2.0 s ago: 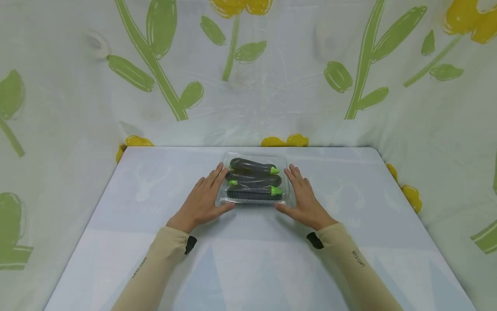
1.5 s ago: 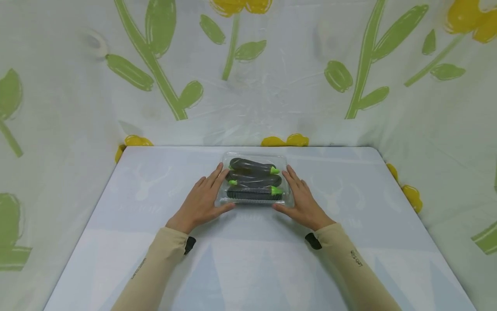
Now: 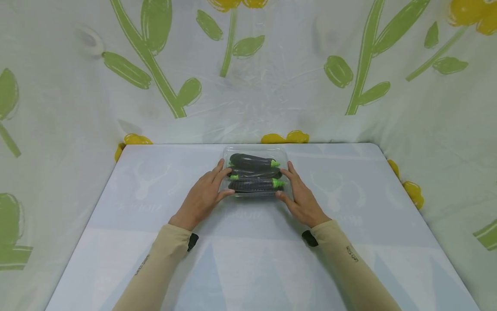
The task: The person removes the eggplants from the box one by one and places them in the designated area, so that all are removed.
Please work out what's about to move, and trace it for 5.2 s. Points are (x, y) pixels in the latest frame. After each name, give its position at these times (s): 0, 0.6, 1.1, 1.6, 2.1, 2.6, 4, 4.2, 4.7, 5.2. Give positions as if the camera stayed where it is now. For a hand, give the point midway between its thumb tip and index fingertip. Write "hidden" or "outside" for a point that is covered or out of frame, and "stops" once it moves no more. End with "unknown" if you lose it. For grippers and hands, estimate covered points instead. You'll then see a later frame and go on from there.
clear plastic clamshell box: (256, 173) (255, 171) (256, 167) (255, 158) stops
dark purple eggplant: (254, 162) (254, 162) (254, 162) (254, 162) (254, 162) (254, 162) (253, 162) (253, 162) (258, 149) (287, 152)
left hand: (230, 181) (229, 178) (221, 157) (220, 138) (222, 134) (219, 139) (226, 180) stops
right hand: (278, 181) (280, 182) (289, 160) (290, 135) (285, 134) (290, 135) (249, 162) (249, 162) (257, 150) (286, 152)

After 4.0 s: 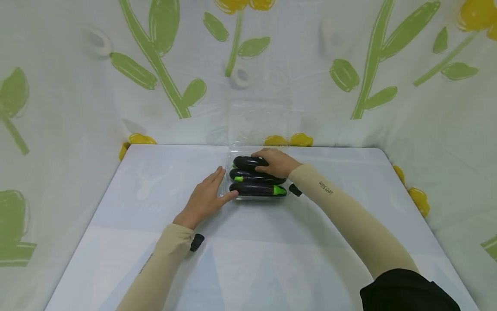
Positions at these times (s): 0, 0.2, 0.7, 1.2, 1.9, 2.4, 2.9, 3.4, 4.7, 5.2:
dark purple eggplant: (256, 163) (255, 163) (261, 151) (289, 155) (320, 165) (321, 168) (320, 169) (320, 169) (324, 176) (324, 176)
right hand: (252, 163) (252, 163) (260, 151) (289, 154) (319, 163) (322, 166) (321, 167) (320, 164) (267, 175) (264, 180)

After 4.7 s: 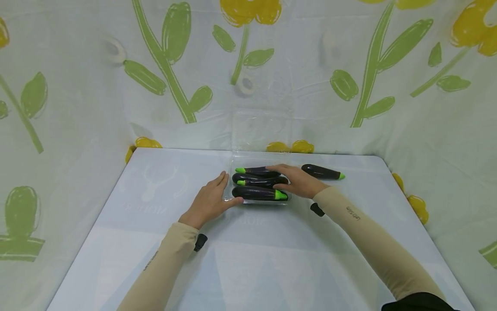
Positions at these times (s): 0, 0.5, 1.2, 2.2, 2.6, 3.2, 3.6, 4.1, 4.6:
dark purple eggplant: (263, 182) (263, 182) (264, 182) (285, 168) (305, 166) (322, 170) (325, 177) (324, 180) (324, 182)
right hand: (269, 179) (266, 183) (267, 183) (288, 170) (306, 169) (326, 173) (329, 179) (329, 182) (329, 184)

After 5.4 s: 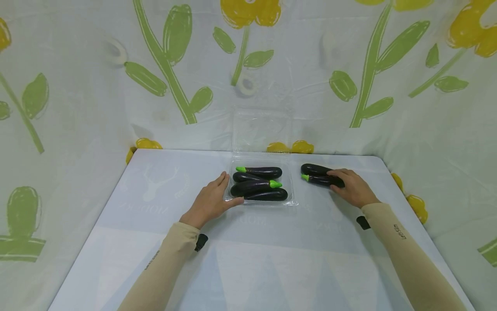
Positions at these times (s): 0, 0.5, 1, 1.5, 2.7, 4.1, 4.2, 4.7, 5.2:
dark purple eggplant: (256, 187) (256, 187) (256, 187) (256, 187) (255, 188) (271, 167) (279, 163) (305, 168) (323, 175)
right hand: (329, 181) (312, 169) (278, 166) (249, 177) (246, 187) (267, 169) (274, 167) (301, 170) (320, 176)

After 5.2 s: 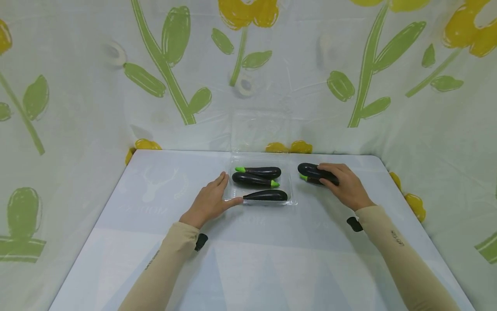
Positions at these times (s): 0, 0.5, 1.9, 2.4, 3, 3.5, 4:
dark purple eggplant: (321, 174) (325, 185) (323, 188) (325, 192) stops
right hand: (318, 176) (323, 187) (323, 187) (313, 175) (290, 170) (268, 183) (259, 192)

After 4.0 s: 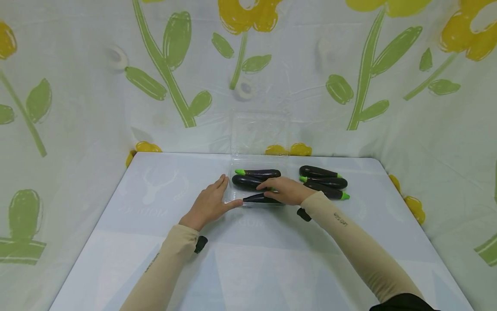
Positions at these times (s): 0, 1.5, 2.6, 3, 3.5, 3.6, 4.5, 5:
dark purple eggplant: (262, 199) (263, 197) (276, 182) (297, 177) (322, 178) (325, 181) (328, 200) (327, 201)
right hand: (259, 194) (260, 197) (279, 184) (298, 180) (324, 182) (327, 183) (330, 203) (329, 204)

